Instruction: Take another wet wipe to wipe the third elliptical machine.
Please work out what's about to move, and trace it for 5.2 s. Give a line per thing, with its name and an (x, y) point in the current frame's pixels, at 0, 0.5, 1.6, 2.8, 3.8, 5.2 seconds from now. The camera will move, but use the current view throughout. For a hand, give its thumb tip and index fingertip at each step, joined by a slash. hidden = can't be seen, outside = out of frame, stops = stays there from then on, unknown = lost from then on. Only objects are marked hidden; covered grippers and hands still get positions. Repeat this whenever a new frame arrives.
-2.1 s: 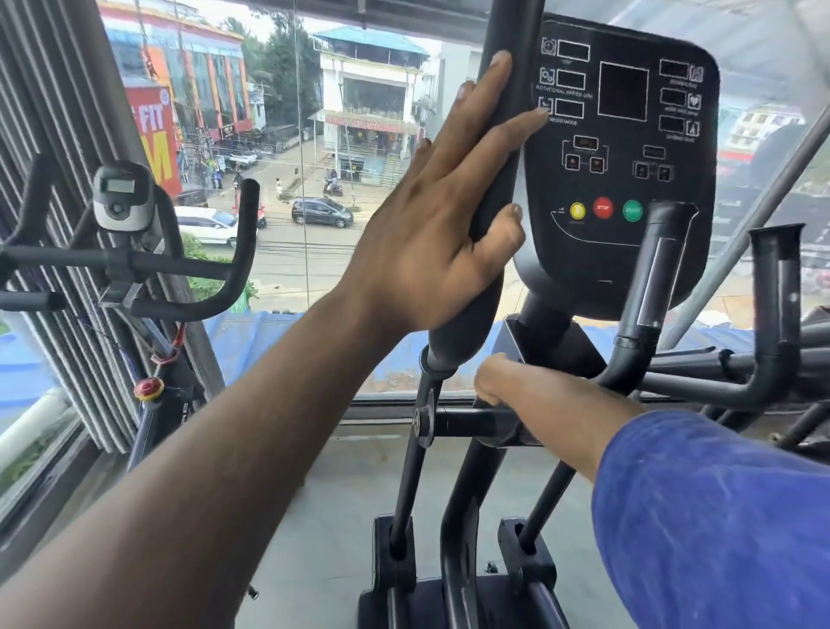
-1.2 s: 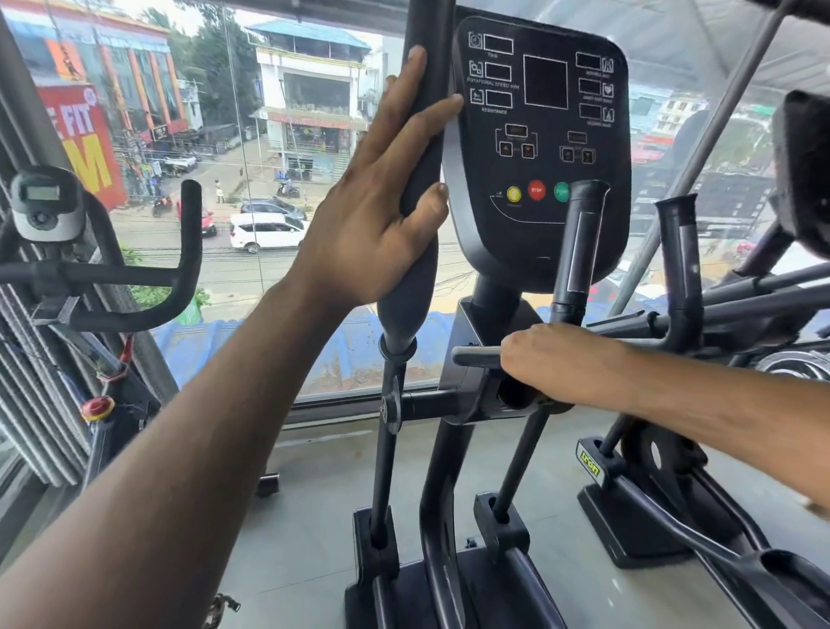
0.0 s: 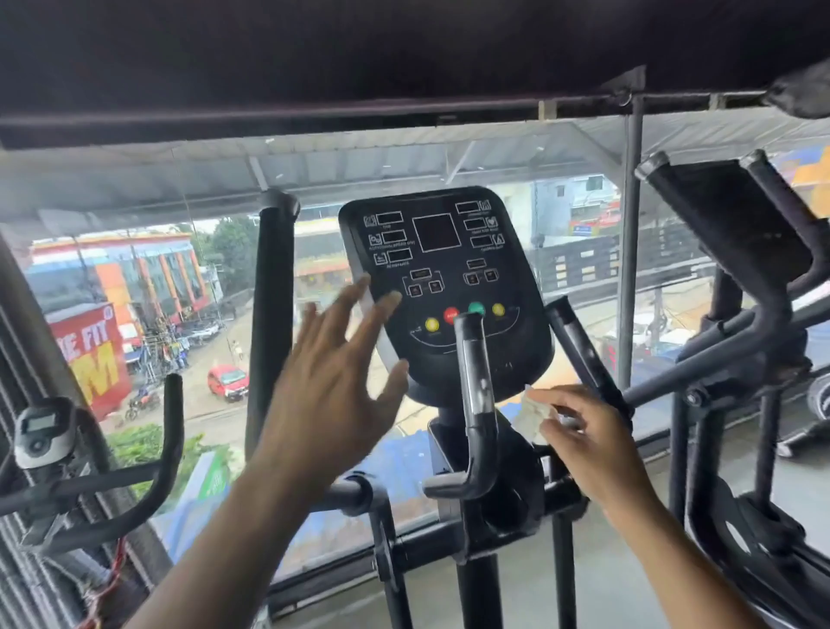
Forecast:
white wet wipe: (533, 418) (543, 380) (480, 198) (478, 187) (510, 226) (533, 271)
left hand: (399, 363)/(392, 295) (431, 340)/(411, 308) (461, 246)/(442, 214) stops
right hand: (545, 421)/(527, 399) (555, 386)/(536, 364) (495, 202)/(480, 193) (497, 200)/(478, 181) (520, 234)/(509, 223) (538, 272)/(533, 271)

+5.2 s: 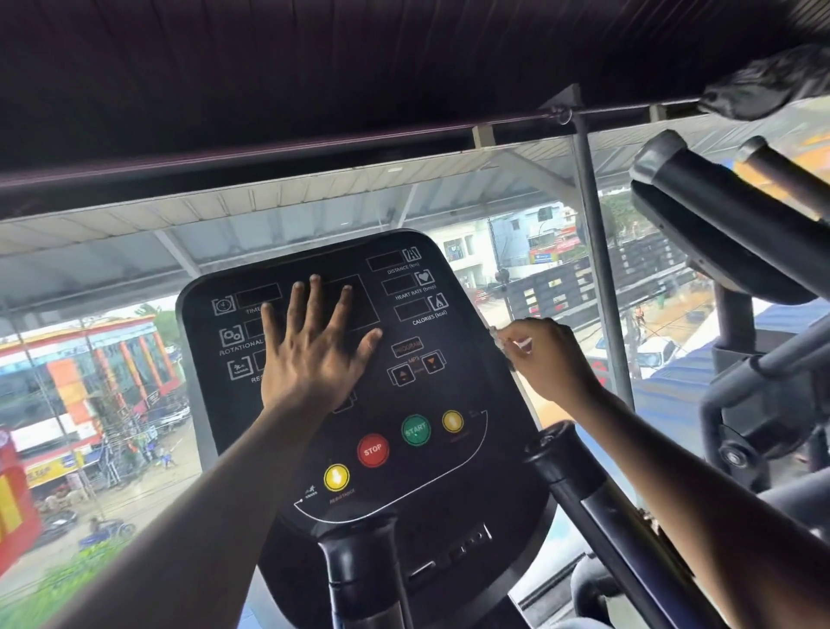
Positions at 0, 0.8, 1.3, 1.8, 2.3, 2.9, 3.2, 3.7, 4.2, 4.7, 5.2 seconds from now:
white wet wipe: (499, 342) (522, 379) (530, 398) (526, 406) (521, 414) (469, 315) (497, 372) (444, 265) (343, 243) (407, 226) (369, 230)
right hand: (507, 344)/(499, 342) (526, 388)/(519, 385) (546, 404)/(536, 410) (561, 421)/(543, 421) (541, 419)/(518, 410) (477, 325)/(474, 329) (502, 380)/(498, 382) (437, 261)/(441, 266) (343, 243)/(346, 243) (413, 225)/(411, 221) (378, 231)/(378, 242)

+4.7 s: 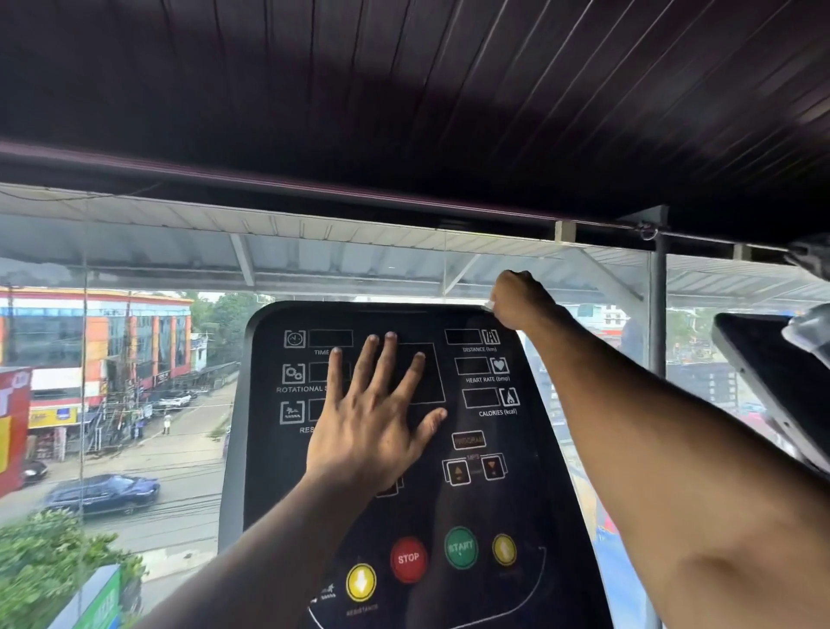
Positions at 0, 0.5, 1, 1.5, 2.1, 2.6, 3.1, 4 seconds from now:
white wet wipe: (490, 305) (452, 299) (470, 310) (429, 304) (431, 305) (393, 306) (514, 318) (379, 307)
left hand: (442, 407)/(417, 347) (445, 406)/(419, 346) (442, 411)/(421, 347) (403, 443)/(391, 371) stops
right hand: (497, 306)/(495, 301) (460, 302)/(458, 314) (482, 306)/(474, 299) (457, 316)/(435, 305) (465, 316)/(432, 300) (442, 318)/(402, 300) (526, 330)/(517, 324) (369, 318)/(373, 294)

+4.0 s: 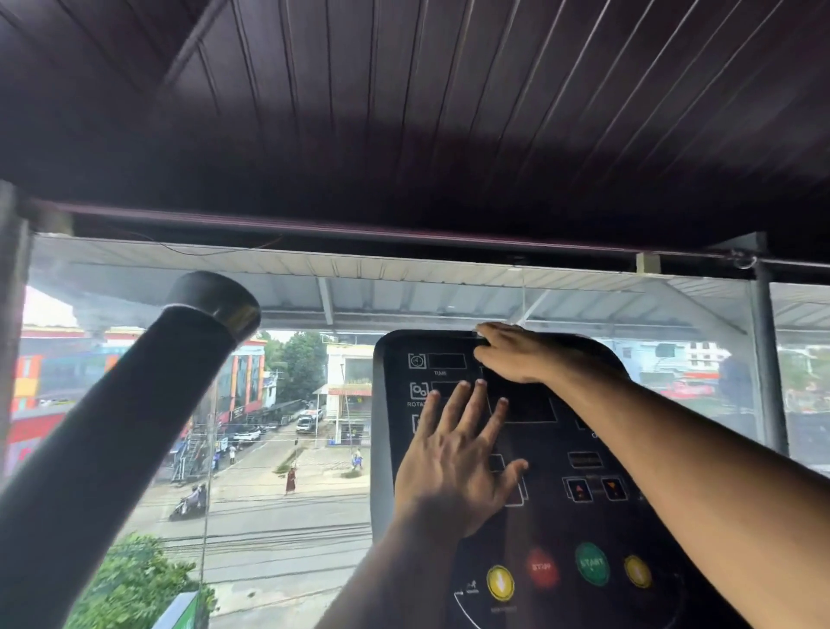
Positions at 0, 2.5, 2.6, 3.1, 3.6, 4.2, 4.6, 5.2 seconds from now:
white wet wipe: (482, 333) (457, 331) (452, 336) (520, 344) (422, 343) (608, 356) (519, 349) (598, 364)
left hand: (524, 454)/(503, 388) (534, 484)/(490, 416) (530, 484)/(487, 417) (533, 487)/(489, 417) stops
right hand: (476, 343)/(474, 323) (467, 335)/(462, 327) (456, 339)/(454, 336) (522, 346)/(520, 348) (430, 358)/(431, 362) (613, 361)/(616, 361) (538, 373)/(517, 356) (571, 406)/(577, 379)

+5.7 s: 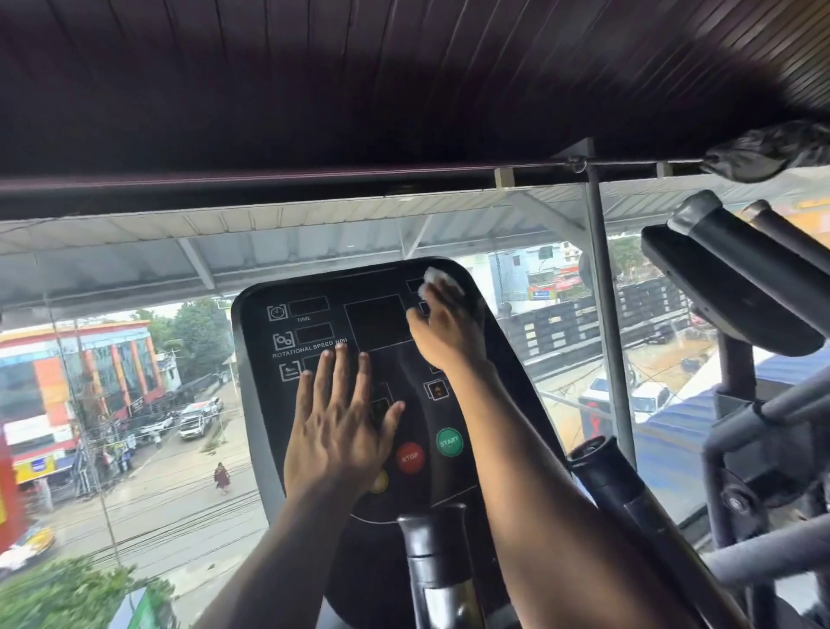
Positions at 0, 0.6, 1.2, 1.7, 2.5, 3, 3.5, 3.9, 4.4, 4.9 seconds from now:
white wet wipe: (437, 279) (430, 324) (455, 365) (449, 368) (508, 365) (514, 363) (513, 442) (462, 324) (453, 341) (383, 331)
left hand: (397, 402)/(356, 353) (381, 396)/(356, 354) (385, 396)/(358, 348) (396, 401)/(359, 350) (394, 397)/(356, 349) (395, 399)/(356, 351) (385, 397)/(357, 349) (376, 397)/(357, 351) (353, 405)/(336, 360) (311, 415)/(277, 375)
right hand: (414, 311)/(417, 293) (425, 368)/(420, 328) (452, 420)/(444, 376) (453, 423)/(442, 383) (500, 395)/(500, 371) (493, 395)/(505, 364) (501, 518)/(509, 437) (429, 367)/(449, 326) (434, 388)/(449, 346) (377, 398)/(381, 342)

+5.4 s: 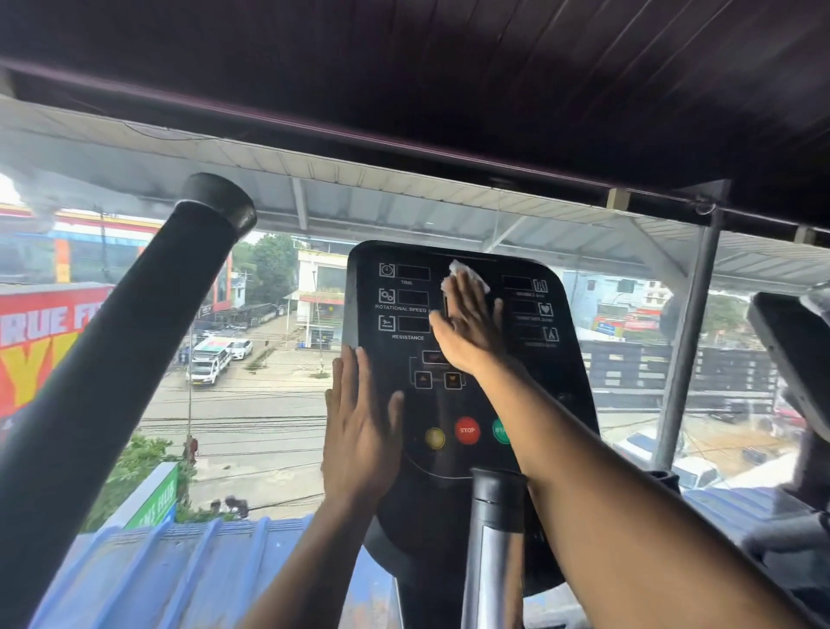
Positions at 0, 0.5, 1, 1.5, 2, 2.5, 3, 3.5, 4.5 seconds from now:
white wet wipe: (466, 275) (477, 293) (416, 315) (358, 290) (358, 278) (344, 306) (348, 354) (348, 257) (405, 332)
left hand: (395, 389)/(359, 348) (385, 418)/(348, 373) (385, 419)/(350, 374) (368, 418)/(349, 376) (374, 433)/(345, 387) (373, 437)/(345, 391) (369, 434)/(345, 391) (368, 436)/(346, 391) (360, 435)/(345, 393)
right hand: (436, 313)/(453, 277) (445, 325)/(464, 291) (417, 368)/(410, 314) (368, 356)/(353, 300) (412, 321)/(357, 275) (408, 303)/(339, 300) (406, 356)/(345, 364) (391, 272)/(342, 257) (412, 388)/(396, 330)

